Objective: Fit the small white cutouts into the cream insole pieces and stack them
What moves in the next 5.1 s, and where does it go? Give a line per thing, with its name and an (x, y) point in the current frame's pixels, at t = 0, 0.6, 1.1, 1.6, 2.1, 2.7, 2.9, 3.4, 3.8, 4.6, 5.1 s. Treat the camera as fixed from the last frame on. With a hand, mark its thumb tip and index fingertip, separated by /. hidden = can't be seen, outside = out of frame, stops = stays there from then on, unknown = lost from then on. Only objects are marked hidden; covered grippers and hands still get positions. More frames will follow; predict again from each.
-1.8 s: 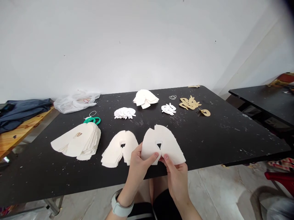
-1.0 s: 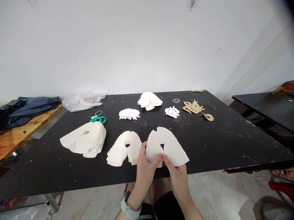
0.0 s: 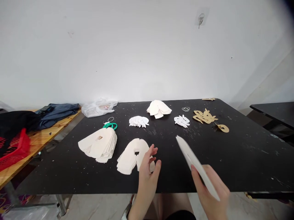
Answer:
cream insole piece: (195, 164) (169, 164) (168, 164) (167, 166) (168, 166) (167, 166) (167, 166) (168, 166) (168, 164) (168, 169) (167, 172)
left hand: (158, 159)/(154, 146) (160, 167)/(166, 163) (161, 164)/(165, 162) (160, 163)/(165, 165) (164, 169)/(166, 166) (163, 160)/(163, 164) (163, 161)/(163, 164) (162, 162)/(165, 165) (170, 183)/(173, 165) (165, 193)/(170, 173) (150, 193)/(167, 181)
right hand: (192, 170)/(190, 167) (180, 162)/(170, 156) (174, 160)/(170, 165) (175, 163)/(172, 168) (177, 164)/(172, 168) (174, 161)/(172, 167) (173, 161)/(172, 167) (177, 165)/(172, 166) (174, 182)/(171, 160) (184, 194)/(169, 177) (188, 197)/(171, 179)

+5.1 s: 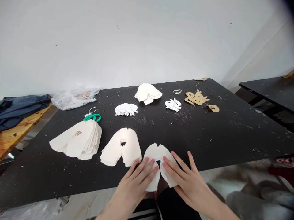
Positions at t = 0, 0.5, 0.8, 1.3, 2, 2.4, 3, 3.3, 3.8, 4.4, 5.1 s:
cream insole piece: (158, 159) (157, 159) (158, 159) (166, 167) (150, 130) (138, 110) (138, 106) (137, 105) (136, 104) (130, 89) (131, 89)
left hand: (142, 181)/(159, 168) (144, 180)/(159, 169) (142, 180)/(158, 168) (140, 162)/(131, 146) (146, 134)/(149, 131) (137, 105)/(138, 109) (134, 99)/(137, 106) (133, 98)/(137, 104) (130, 94)/(136, 101) (130, 89)/(131, 89) (131, 89)/(130, 90)
right hand: (179, 179)/(163, 166) (179, 177)/(161, 165) (177, 176)/(161, 164) (179, 164)/(171, 154) (189, 147)/(179, 141) (162, 106)/(159, 107) (152, 94)/(153, 88) (152, 89)/(153, 84) (148, 91)/(147, 87) (138, 89)/(138, 93) (137, 86)/(139, 93)

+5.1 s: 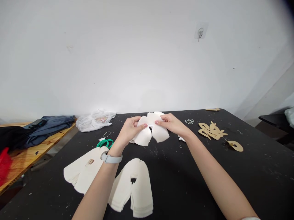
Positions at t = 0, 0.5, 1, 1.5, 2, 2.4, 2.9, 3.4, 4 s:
cream insole piece: (151, 127) (153, 128) (154, 127) (155, 127) (155, 124) (157, 123) (167, 115) (160, 121) (160, 121)
left hand: (149, 125)/(148, 123) (151, 126)/(152, 125) (152, 125)/(150, 122) (153, 125)/(146, 127) (156, 128)/(152, 125) (151, 123)/(150, 122) (142, 119)/(144, 120) (143, 119)/(146, 121) (146, 121)/(149, 122)
right hand: (155, 122)/(156, 128) (155, 124)/(156, 129) (156, 123)/(156, 128) (156, 123)/(156, 129) (156, 127)/(154, 125) (159, 126)/(158, 125) (168, 115)/(167, 113) (180, 113)/(177, 111) (183, 136)/(183, 134)

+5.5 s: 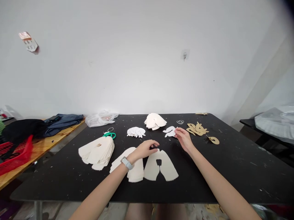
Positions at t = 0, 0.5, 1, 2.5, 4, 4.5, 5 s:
small white horseshoe cutout: (170, 131) (155, 138) (155, 137) (158, 140) stops
tan backing paper: hidden (154, 137) (155, 137) (164, 137) hidden hidden hidden
left hand: (158, 148)/(159, 147) (157, 141)/(158, 145) (157, 142)/(157, 145) (154, 139)/(154, 144) (152, 137)/(151, 145) stops
right hand: (174, 130)/(174, 130) (160, 142)/(159, 142) (158, 143)/(158, 144) (168, 135)/(168, 138) (166, 140)/(165, 141) stops

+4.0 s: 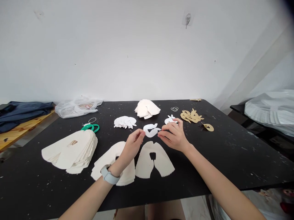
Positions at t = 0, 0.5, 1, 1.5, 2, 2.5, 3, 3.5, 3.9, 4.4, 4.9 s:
cream insole piece: (153, 157) (153, 157) (153, 157) (153, 157) (146, 159) (155, 155) stops
small white horseshoe cutout: (151, 130) (152, 131) (152, 131) (153, 133) (160, 122) (156, 130) (154, 134) (153, 135) (154, 137) (154, 139) (155, 143)
left hand: (145, 131)/(144, 139) (147, 132)/(145, 141) (146, 132)/(144, 141) (144, 132)/(147, 144) (134, 165)/(137, 167) (146, 157)/(149, 159) (149, 140)/(147, 144) (148, 140)/(147, 143) (149, 142)/(148, 146) (150, 144)/(148, 150) (152, 147)/(149, 154)
right hand: (161, 133)/(160, 134) (160, 134)/(159, 136) (162, 133)/(160, 136) (163, 130)/(162, 134) (166, 124)/(166, 126) (161, 132)/(171, 139) (159, 137)/(166, 144) (158, 139)/(164, 144) (160, 140)/(163, 145) (159, 142)/(161, 147) (160, 144)/(162, 149)

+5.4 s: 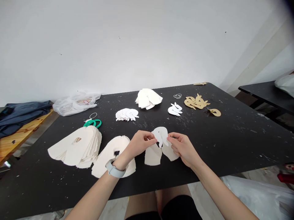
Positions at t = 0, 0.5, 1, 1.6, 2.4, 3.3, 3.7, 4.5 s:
small white horseshoe cutout: (160, 135) (161, 137) (161, 141) (161, 142) stops
left hand: (157, 140)/(156, 145) (158, 140)/(157, 146) (155, 142)/(152, 150) (155, 146)/(156, 150) stops
right hand: (166, 136)/(168, 140) (167, 139)/(168, 144) (169, 143)/(168, 148) (169, 143)/(168, 149) (169, 144)/(168, 150) stops

